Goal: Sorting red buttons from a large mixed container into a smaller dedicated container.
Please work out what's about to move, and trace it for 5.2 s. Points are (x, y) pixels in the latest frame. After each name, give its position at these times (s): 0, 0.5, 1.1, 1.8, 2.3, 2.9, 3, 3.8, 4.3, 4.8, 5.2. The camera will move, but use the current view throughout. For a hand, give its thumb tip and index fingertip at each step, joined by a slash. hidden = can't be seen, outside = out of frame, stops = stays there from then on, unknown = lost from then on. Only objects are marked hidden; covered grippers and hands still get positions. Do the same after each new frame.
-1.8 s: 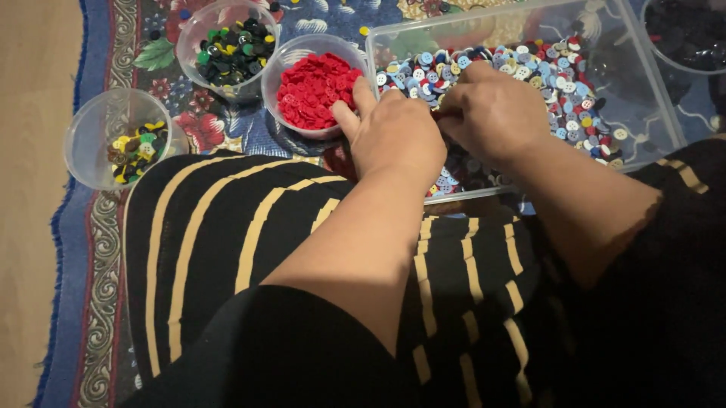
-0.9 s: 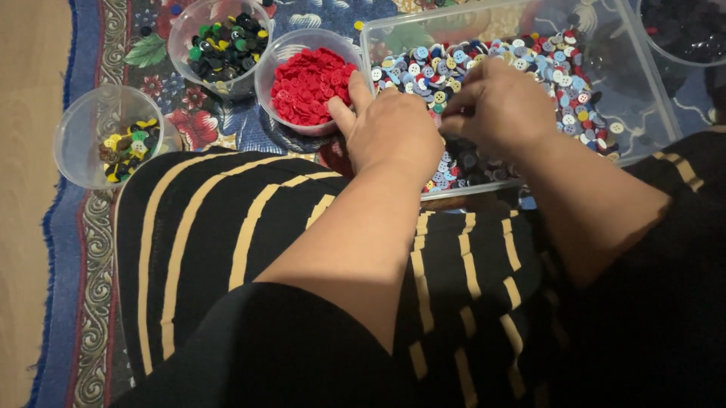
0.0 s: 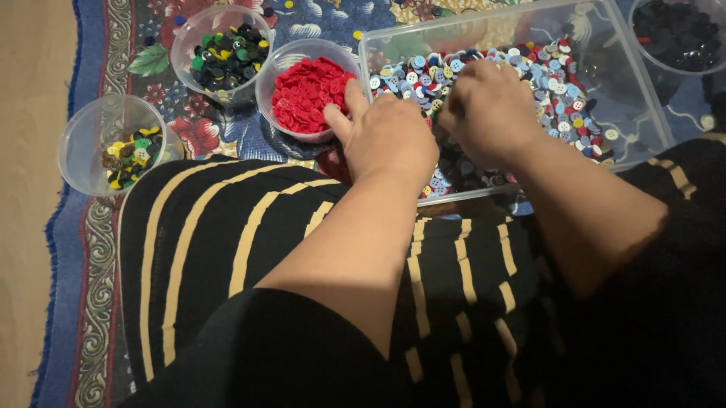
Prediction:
left hand: (411, 125)/(407, 126) (385, 87)/(385, 99) (392, 94)/(394, 100) (400, 80)/(399, 94) (357, 78)/(348, 76) (439, 162)/(437, 164) (439, 163)/(437, 165) (427, 106)/(435, 102) (447, 127)/(450, 120) (418, 91)/(423, 99) (339, 74)/(341, 73)
right hand: (446, 116)/(454, 112) (439, 92)/(431, 92) (440, 122)/(436, 116) (462, 79)/(456, 74) (442, 153)/(417, 139) (499, 99)/(520, 85) (489, 107)/(505, 87) (466, 80)/(454, 76) (448, 111)/(448, 95) (477, 83)/(463, 86) (483, 103)/(473, 74)

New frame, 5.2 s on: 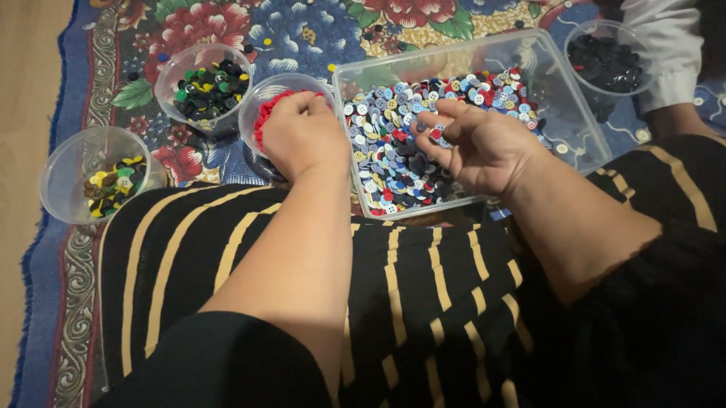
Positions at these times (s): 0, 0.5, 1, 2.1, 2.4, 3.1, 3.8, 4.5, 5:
left hand: (319, 101)/(321, 101) (422, 131)/(424, 131) (414, 141)/(421, 139) (381, 109)/(386, 112) (408, 120)/(404, 125) (378, 114)/(374, 99) (390, 164)/(391, 172) (397, 155)/(399, 159) (374, 111)/(382, 127)
right hand: (454, 127)/(445, 101) (446, 131)/(429, 102) (443, 137)/(423, 106) (456, 124)/(462, 133) (423, 122)/(421, 119) (446, 134)/(429, 102) (486, 117)/(487, 107) (460, 122)/(465, 125) (463, 111)/(459, 114)

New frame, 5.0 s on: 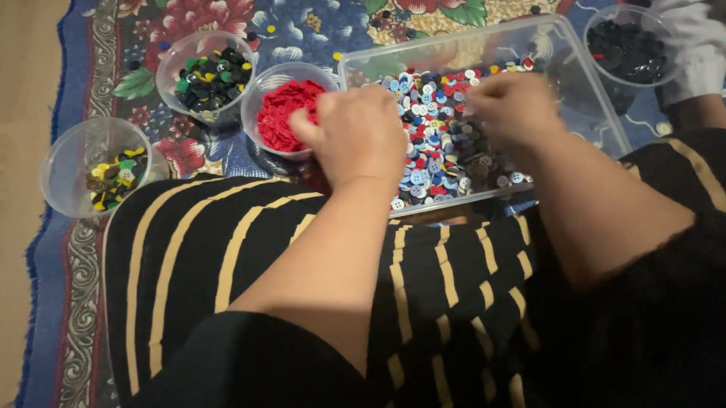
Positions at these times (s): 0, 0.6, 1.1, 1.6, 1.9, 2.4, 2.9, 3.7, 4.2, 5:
left hand: (380, 99)/(387, 116) (345, 95)/(353, 87) (414, 107)/(405, 110) (311, 83)/(320, 101) (332, 87)/(333, 83) (407, 101)/(403, 107) (333, 88)/(341, 102) (412, 112)/(405, 110) (335, 95)/(332, 106) (394, 141)/(393, 140)
right hand: (471, 100)/(466, 103) (484, 104)/(485, 109) (427, 101)/(427, 109) (476, 105)/(480, 97) (475, 107)/(481, 104) (433, 100)/(431, 105) (459, 115)/(460, 105) (427, 111)/(426, 112) (452, 116)/(444, 91) (443, 120)/(449, 118)

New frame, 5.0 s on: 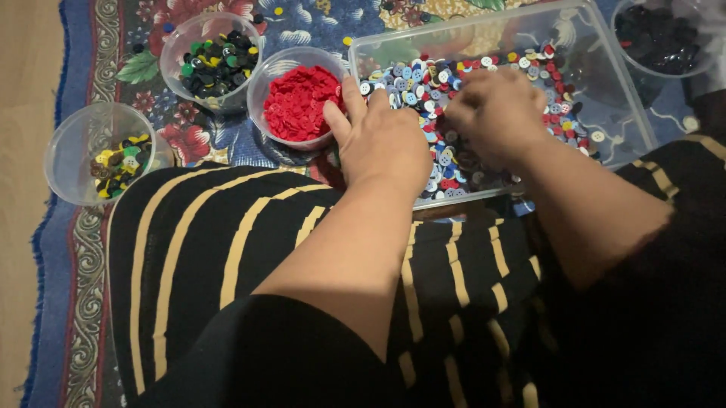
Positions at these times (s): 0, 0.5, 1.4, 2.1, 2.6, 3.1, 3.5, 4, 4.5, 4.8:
left hand: (403, 137)/(402, 137) (402, 136)/(399, 137) (349, 85)/(351, 98) (390, 110)/(391, 112) (396, 121)/(397, 121) (369, 96)/(365, 102) (358, 109)/(362, 86) (390, 120)/(400, 109) (402, 140)/(399, 134) (404, 137)/(402, 129)
right hand: (453, 116)/(459, 114) (453, 129)/(453, 120) (443, 125)/(443, 116) (446, 125)/(447, 117) (435, 120)/(440, 121) (448, 102)/(444, 101) (507, 132)/(515, 127) (511, 121)/(512, 115) (495, 128)/(501, 121) (454, 119)/(471, 124)

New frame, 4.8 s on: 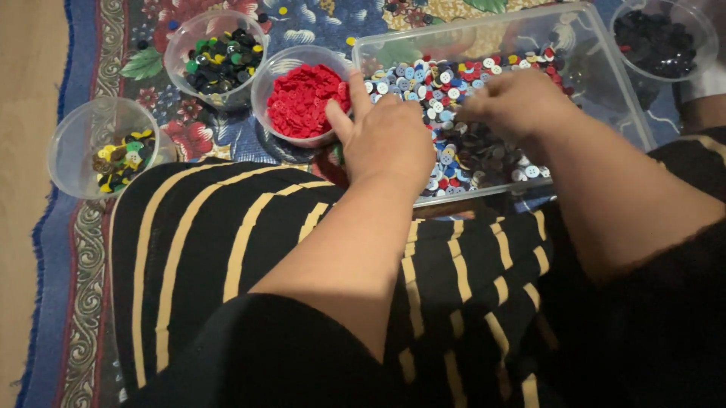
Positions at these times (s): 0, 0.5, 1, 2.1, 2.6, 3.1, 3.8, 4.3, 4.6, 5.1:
small red button: hidden hidden hidden hidden hidden (447, 119) (431, 108) hidden hidden hidden
left hand: (414, 134)/(411, 126) (413, 106)/(417, 113) (367, 76)/(368, 92) (410, 102)/(410, 104) (358, 91)/(355, 84) (435, 105)/(431, 119) (431, 109)/(423, 115) (418, 104)/(417, 114) (427, 110)/(430, 119) (378, 86)/(389, 89)
right hand: (463, 117)/(481, 123) (436, 103)/(441, 102) (449, 103)/(445, 96) (425, 107)/(427, 120) (525, 128)/(521, 118) (458, 101)/(456, 97) (449, 111)/(434, 87) (445, 124)/(427, 95) (440, 126)/(435, 96) (464, 116)/(459, 86)

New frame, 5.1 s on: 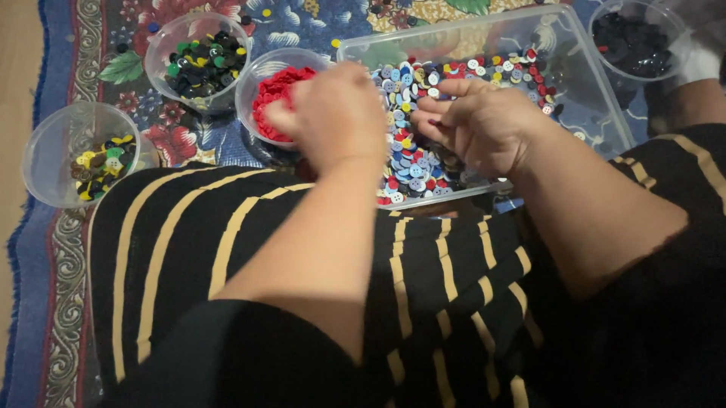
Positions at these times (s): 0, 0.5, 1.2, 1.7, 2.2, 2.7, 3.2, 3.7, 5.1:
left hand: (360, 85)/(372, 88) (430, 111)/(432, 107) (411, 110)/(424, 111) (333, 96)/(330, 88) (385, 104)/(392, 99) (392, 114)/(396, 105) (405, 125)/(408, 124) (405, 126)/(410, 124) (327, 85)/(326, 92)
right hand: (447, 115)/(442, 85) (449, 117)/(435, 80) (441, 105)/(426, 62) (499, 125)/(499, 112) (501, 107)/(511, 90) (517, 90)/(520, 77) (499, 90)/(496, 83) (506, 95)/(511, 94) (512, 114)/(507, 105)

